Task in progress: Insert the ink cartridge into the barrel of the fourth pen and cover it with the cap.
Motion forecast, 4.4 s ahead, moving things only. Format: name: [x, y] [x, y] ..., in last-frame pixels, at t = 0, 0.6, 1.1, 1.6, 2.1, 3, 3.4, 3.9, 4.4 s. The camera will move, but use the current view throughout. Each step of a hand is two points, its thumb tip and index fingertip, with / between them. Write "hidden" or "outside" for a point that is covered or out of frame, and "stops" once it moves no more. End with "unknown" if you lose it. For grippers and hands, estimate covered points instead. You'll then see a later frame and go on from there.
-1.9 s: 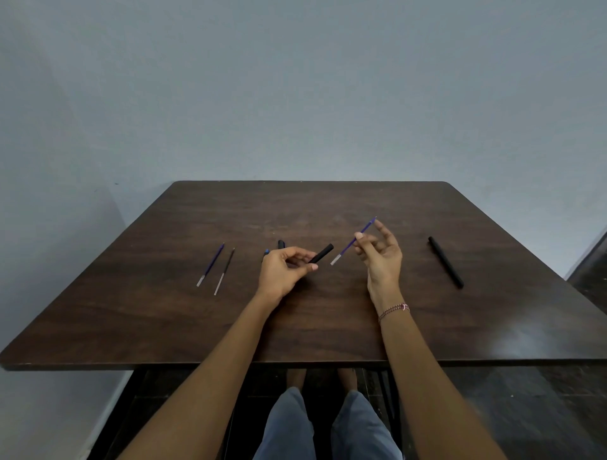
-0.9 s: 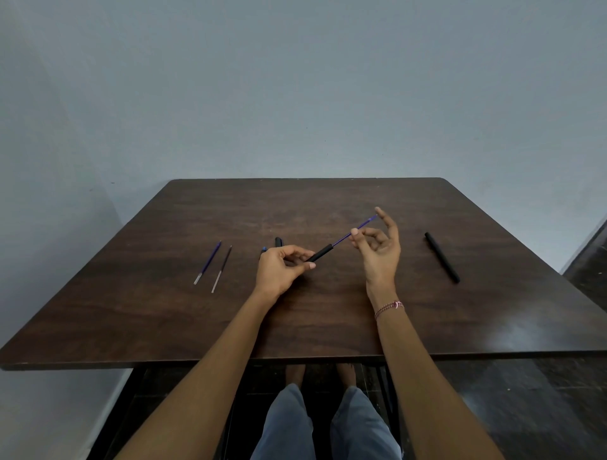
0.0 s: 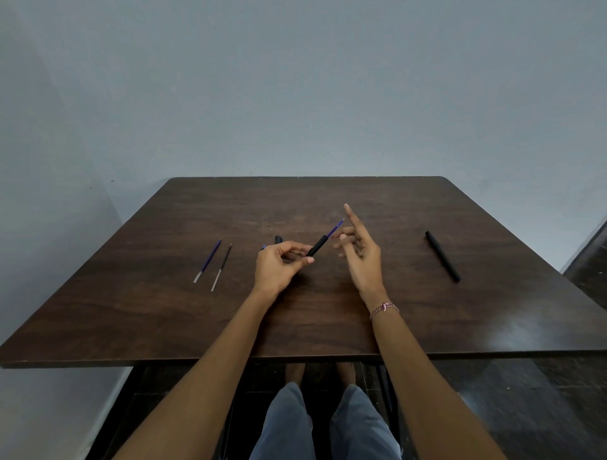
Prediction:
black pen barrel: [312, 251] [280, 229] [248, 227] [246, 227] [245, 229] [297, 239] [302, 246] stops
blue ink cartridge: [328, 236] [285, 209] [246, 206] [241, 208] [239, 209] [306, 220] [317, 231] [322, 236] [321, 236]
blue and black pen grip section: [263, 248] [263, 248] [263, 248] hidden hidden [336, 228] [356, 217] [358, 216] [353, 217]
left hand: [313, 260]/[311, 248] [278, 238]/[273, 228] [250, 233]/[243, 228] [251, 235]/[242, 230] [249, 235]/[241, 231] [297, 249]/[293, 241] [302, 255]/[300, 243] stops
right hand: [342, 237]/[347, 207] [340, 235]/[346, 211] [323, 241]/[317, 234] [266, 238]/[265, 240] [264, 243]/[266, 249] [333, 230]/[348, 219] [355, 219]/[369, 210] [356, 218]/[370, 209] [350, 219]/[364, 208]

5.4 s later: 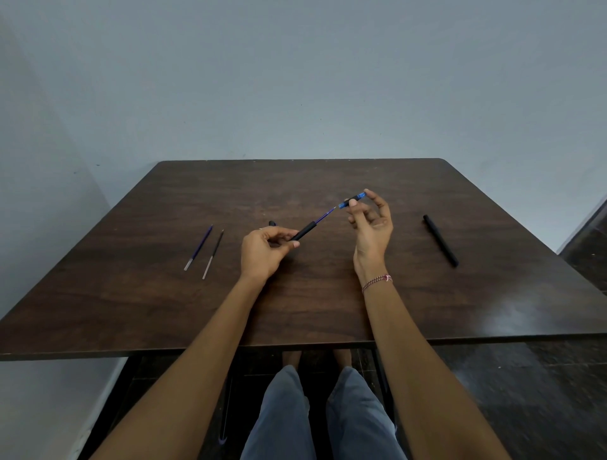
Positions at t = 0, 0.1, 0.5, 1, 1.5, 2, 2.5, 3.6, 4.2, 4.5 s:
black pen barrel: [299, 235] [299, 236] [299, 236] [298, 234] [299, 234] [298, 235] [303, 237] [318, 253] [317, 255] [318, 258]
blue and black pen grip section: [352, 200] [350, 201] [340, 203] [337, 206] [326, 212] [323, 214] [325, 213] [326, 218] [328, 220] [333, 223]
left hand: [297, 244]/[296, 231] [297, 245]/[296, 231] [296, 245]/[295, 232] [295, 241]/[295, 228] [295, 242]/[296, 229] [296, 242]/[295, 230] [304, 247]/[302, 234] [326, 253]/[325, 245] [327, 255]/[326, 247] [329, 257]/[326, 249]
right hand: [348, 202]/[364, 192] [346, 203]/[362, 192] [339, 205]/[354, 194] [334, 208]/[348, 195] [326, 212]/[337, 200] [322, 214]/[332, 203] [334, 211]/[331, 197] [330, 216]/[324, 204] [331, 210]/[320, 209] [327, 212]/[331, 219]

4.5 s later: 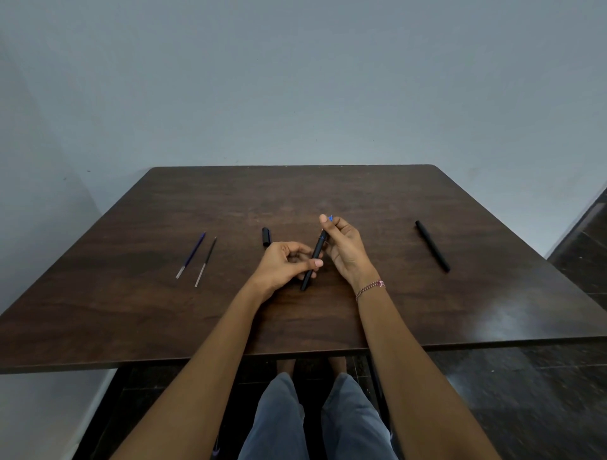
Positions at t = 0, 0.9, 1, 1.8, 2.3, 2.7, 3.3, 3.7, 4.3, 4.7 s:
right hand: [319, 218]/[324, 225] [332, 211]/[321, 217] [335, 212]/[319, 212] [330, 217]/[320, 208] [322, 218]/[321, 209] [323, 216]/[320, 212] [323, 216]/[315, 210] [321, 217]/[316, 211] stops

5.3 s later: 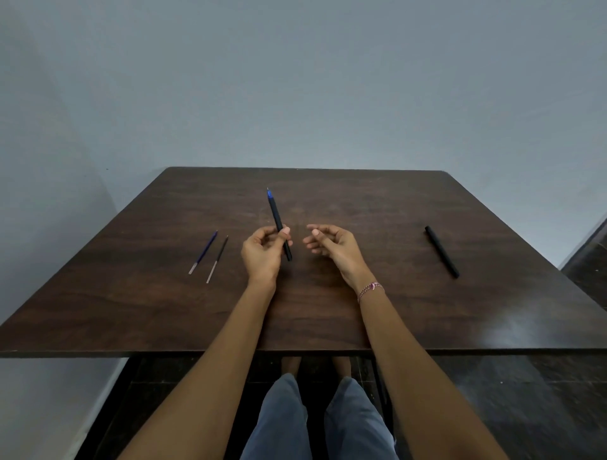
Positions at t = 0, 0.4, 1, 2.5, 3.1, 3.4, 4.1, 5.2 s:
black pen barrel: [283, 235] [282, 236] [286, 240] [309, 245] [310, 246] [311, 245] [312, 244] [321, 245]
blue and black pen grip section: [272, 202] [273, 203] [280, 206] [325, 222] [327, 223] hidden hidden hidden
black pen cap with blue clip: hidden hidden hidden [348, 208] [338, 211] [334, 213] [331, 216] [345, 214]
left hand: [288, 230]/[283, 230] [284, 229]/[278, 229] [289, 232]/[284, 232] [316, 251]/[310, 243] [317, 252]/[312, 245] [318, 252]/[312, 245] [314, 248]/[312, 240] [315, 259]/[315, 244]
right hand: [314, 232]/[308, 228] [291, 232]/[283, 221] [293, 237]/[293, 238] [346, 213]/[359, 202] [339, 210]/[344, 204] [328, 217]/[339, 204] [315, 229]/[335, 206] [324, 226]/[351, 205]

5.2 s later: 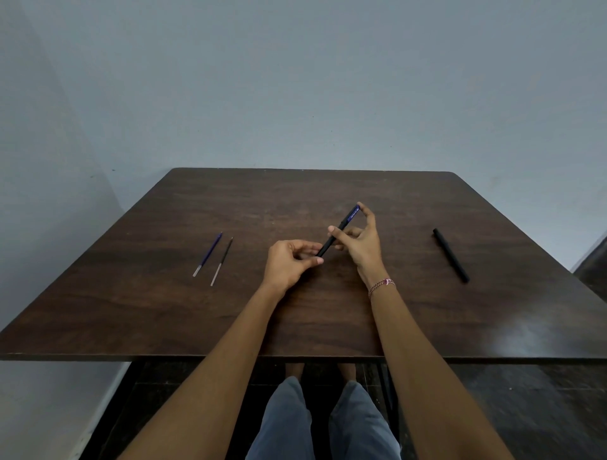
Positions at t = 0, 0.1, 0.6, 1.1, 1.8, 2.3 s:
black pen barrel: [326, 247] [326, 246] [327, 245] [330, 249] [374, 253] [430, 257]
black pen cap with blue clip: [351, 215] [355, 219] [357, 221] [357, 223] [386, 226] [426, 230]
left hand: [321, 262]/[321, 246] [320, 260]/[321, 246] [320, 259]/[321, 246] [324, 263]/[324, 249] [376, 271]/[371, 249] [446, 272]/[430, 250]
right hand: [330, 227]/[358, 206] [331, 228]/[359, 209] [336, 228]/[364, 213] [351, 220]/[361, 214] [387, 224]/[389, 222] [426, 216]/[429, 226]

